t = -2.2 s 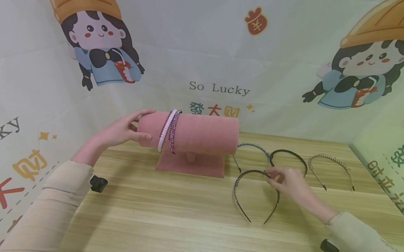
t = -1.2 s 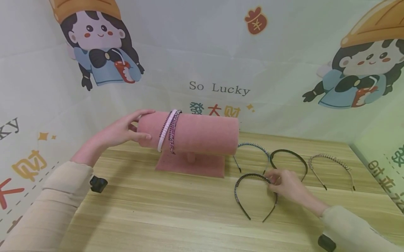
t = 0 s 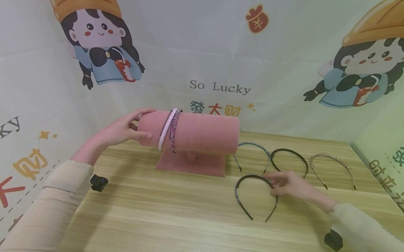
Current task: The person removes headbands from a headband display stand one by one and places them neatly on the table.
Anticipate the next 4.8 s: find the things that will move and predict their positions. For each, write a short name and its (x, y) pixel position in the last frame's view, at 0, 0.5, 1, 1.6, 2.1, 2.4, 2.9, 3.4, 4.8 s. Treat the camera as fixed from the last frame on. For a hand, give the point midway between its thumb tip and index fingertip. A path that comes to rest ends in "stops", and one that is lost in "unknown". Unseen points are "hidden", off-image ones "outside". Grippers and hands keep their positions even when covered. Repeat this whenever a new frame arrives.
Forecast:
right hand: (257, 179) (257, 180) (262, 180) (269, 169) (262, 145) (256, 129) (243, 115) (224, 110) (178, 110)

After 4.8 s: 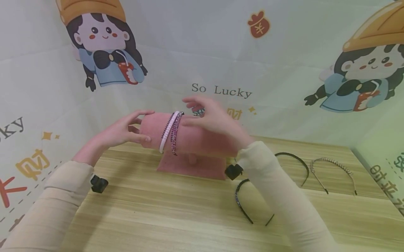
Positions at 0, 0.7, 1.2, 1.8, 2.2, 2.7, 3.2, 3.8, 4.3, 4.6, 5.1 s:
black headband with purple stones: (175, 127) (175, 127) (176, 127) (184, 126) (189, 123) (196, 120) (197, 121) (205, 121) (212, 121) (217, 121) (225, 119)
right hand: (179, 112) (171, 124) (170, 126) (177, 126) (181, 124) (188, 121) (190, 119) (197, 120) (203, 122) (208, 122) (214, 122)

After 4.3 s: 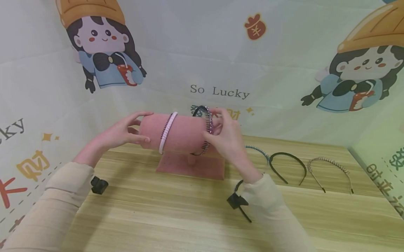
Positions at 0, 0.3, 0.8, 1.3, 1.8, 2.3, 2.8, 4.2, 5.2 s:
black headband with purple stones: (210, 122) (216, 121) (223, 119) (231, 117) (241, 114) (246, 112) (246, 117) (264, 136) (290, 163)
right hand: (202, 123) (206, 123) (212, 122) (221, 121) (228, 118) (233, 118) (239, 124) (263, 139) (284, 161)

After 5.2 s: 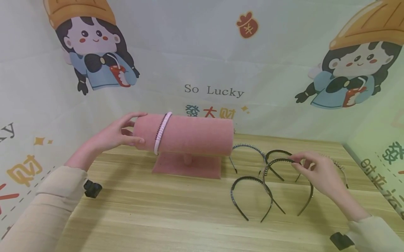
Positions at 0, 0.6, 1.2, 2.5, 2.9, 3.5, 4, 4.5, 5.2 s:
black headband with purple stones: (285, 160) (296, 174) (295, 185) (291, 183) stops
right hand: (280, 159) (290, 172) (287, 183) (283, 180) (283, 180) (288, 179) (288, 173) (282, 150) (251, 121)

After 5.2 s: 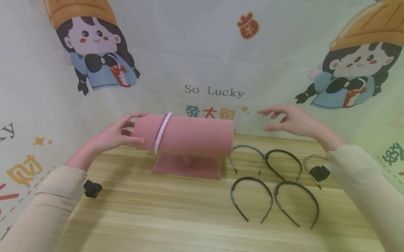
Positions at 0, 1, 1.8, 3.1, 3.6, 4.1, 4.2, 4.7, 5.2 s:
pale pink toothed headband: (163, 127) (163, 127) (163, 127) (174, 126) (180, 123) (196, 125) (198, 124) (204, 124) (211, 121)
right hand: (251, 121) (187, 109) (161, 114) (166, 123) (176, 124) (188, 127) (191, 127) (196, 126) (201, 124)

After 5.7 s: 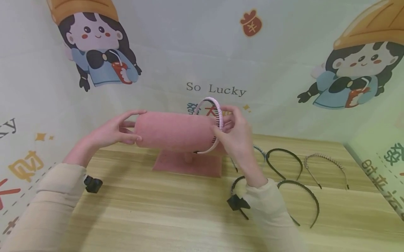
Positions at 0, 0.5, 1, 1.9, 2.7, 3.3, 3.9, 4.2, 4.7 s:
pale pink toothed headband: (220, 115) (224, 113) (231, 109) (242, 104) (234, 103) (226, 119) (241, 129) (254, 133) (270, 138)
right hand: (210, 119) (213, 117) (219, 113) (230, 110) (231, 113) (231, 124) (240, 129) (246, 133) (261, 138)

